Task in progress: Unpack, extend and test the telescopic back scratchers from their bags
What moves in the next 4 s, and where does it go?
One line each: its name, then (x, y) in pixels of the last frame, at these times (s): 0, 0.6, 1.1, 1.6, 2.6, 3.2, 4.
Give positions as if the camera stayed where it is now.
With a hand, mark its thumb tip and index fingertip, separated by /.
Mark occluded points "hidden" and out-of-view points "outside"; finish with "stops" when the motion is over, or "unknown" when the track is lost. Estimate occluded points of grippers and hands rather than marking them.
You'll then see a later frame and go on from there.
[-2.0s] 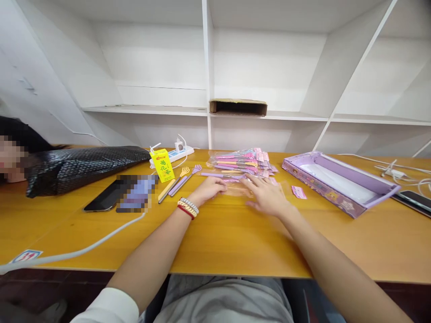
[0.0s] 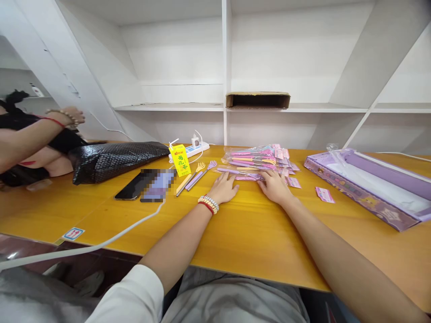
purple telescopic back scratcher: (244, 173) (246, 173) (249, 168) (240, 167) (245, 163) (257, 173) (266, 176)
clear plastic bag with white label: (254, 175) (254, 174) (255, 170) (249, 170) (256, 160) (266, 173) (271, 175)
left hand: (239, 186)/(236, 176) (239, 186)/(238, 176) (238, 182)/(225, 163) unknown
right hand: (260, 181)/(258, 174) (264, 178)/(262, 175) (273, 173)/(266, 169) (272, 173)/(264, 170) (257, 178)/(259, 181) (275, 167)/(277, 167) (271, 168)/(273, 170)

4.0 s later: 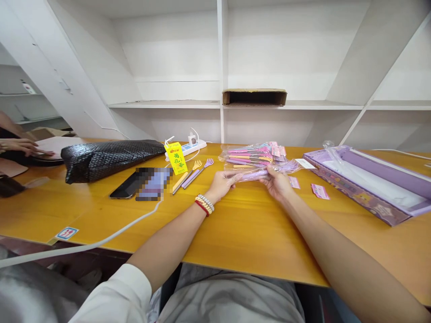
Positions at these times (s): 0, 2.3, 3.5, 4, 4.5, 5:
purple telescopic back scratcher: (261, 173) (237, 153) (255, 171) (254, 175) (255, 179) (255, 183)
clear plastic bag with white label: (266, 172) (256, 172) (263, 168) stops
left hand: (243, 176)/(244, 175) (217, 160)/(222, 165) (234, 173)/(238, 172) (241, 178)/(240, 180) (238, 183)/(235, 185) (238, 183)/(235, 184)
right hand: (266, 165)/(268, 167) (275, 168)/(276, 170) (280, 157)/(275, 162) (268, 167)/(269, 166) (261, 183)/(261, 176) (259, 185)/(261, 180)

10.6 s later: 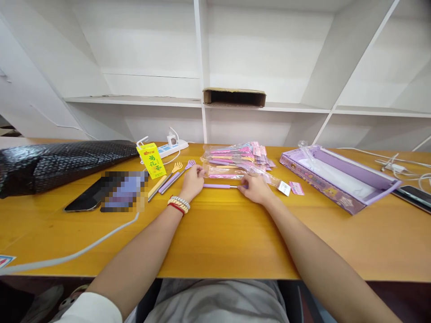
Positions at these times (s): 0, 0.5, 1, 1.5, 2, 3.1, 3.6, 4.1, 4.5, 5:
purple telescopic back scratcher: (233, 187) (234, 187) (230, 185) (221, 187) (223, 183) (237, 174) (256, 173) (257, 172) (265, 165) (279, 165)
left hand: (203, 171)/(204, 172) (201, 171)/(199, 167) (223, 185)/(224, 183) (228, 188)/(229, 186) (230, 182)/(224, 185) (217, 182)/(213, 186) (214, 183)/(212, 186) (212, 182)/(208, 187) (224, 184)/(221, 188) (226, 186)/(220, 191)
right hand: (241, 187)/(243, 186) (241, 188)/(242, 189) (237, 185)/(238, 183) (233, 180)/(235, 179) (240, 173)/(242, 172) (278, 154)/(277, 164) (310, 162)/(313, 164) (316, 154)/(306, 162) (244, 170)/(242, 173) (269, 159)/(268, 168)

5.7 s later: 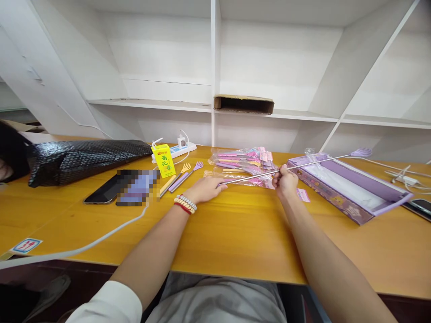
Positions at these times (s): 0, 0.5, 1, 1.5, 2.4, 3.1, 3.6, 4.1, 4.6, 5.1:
purple telescopic back scratcher: (284, 170) (283, 172) (280, 172) (280, 170) (249, 176) (240, 175) (230, 175) (227, 179) (224, 183) (224, 190)
left hand: (227, 186)/(224, 189) (215, 183)/(215, 179) (221, 183)/(222, 181) (220, 180)/(215, 185) (190, 168)/(187, 174) (197, 167)/(190, 176) (194, 170)/(188, 178) (206, 174)/(198, 183) (220, 179)/(210, 191) (236, 192)/(228, 189)
right hand: (283, 162)/(280, 170) (284, 164)/(279, 172) (280, 163)/(276, 171) (276, 164)/(274, 169) (342, 176)/(342, 176) (304, 169)/(308, 169) (298, 164)/(298, 167) (292, 162)/(283, 165) (265, 170)/(260, 171) (241, 183)/(240, 182)

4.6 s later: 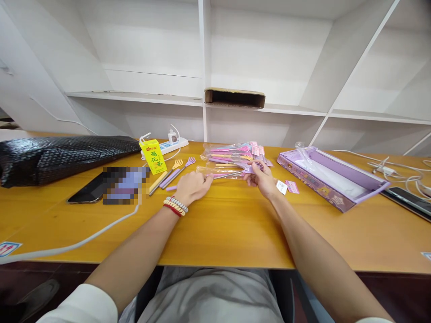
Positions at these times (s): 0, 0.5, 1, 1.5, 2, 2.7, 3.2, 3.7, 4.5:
purple telescopic back scratcher: (215, 178) (215, 185) (234, 173) (240, 173) (245, 172) (246, 170) (240, 172) (247, 170) (246, 174)
left hand: (211, 175)/(201, 187) (228, 187)/(219, 184) (221, 181)/(219, 180) (229, 181)/(227, 180) (232, 179)/(228, 183) (234, 179)/(229, 184) (228, 180)/(226, 182) (230, 180)/(229, 184) (221, 181)/(217, 183)
right hand: (255, 164)/(251, 166) (231, 177)/(230, 176) (246, 164)/(246, 167) (236, 170)/(235, 178) (244, 165)/(251, 174) (250, 162)/(254, 169) (244, 168)/(243, 171) (256, 162)/(260, 166) (260, 161)/(261, 170)

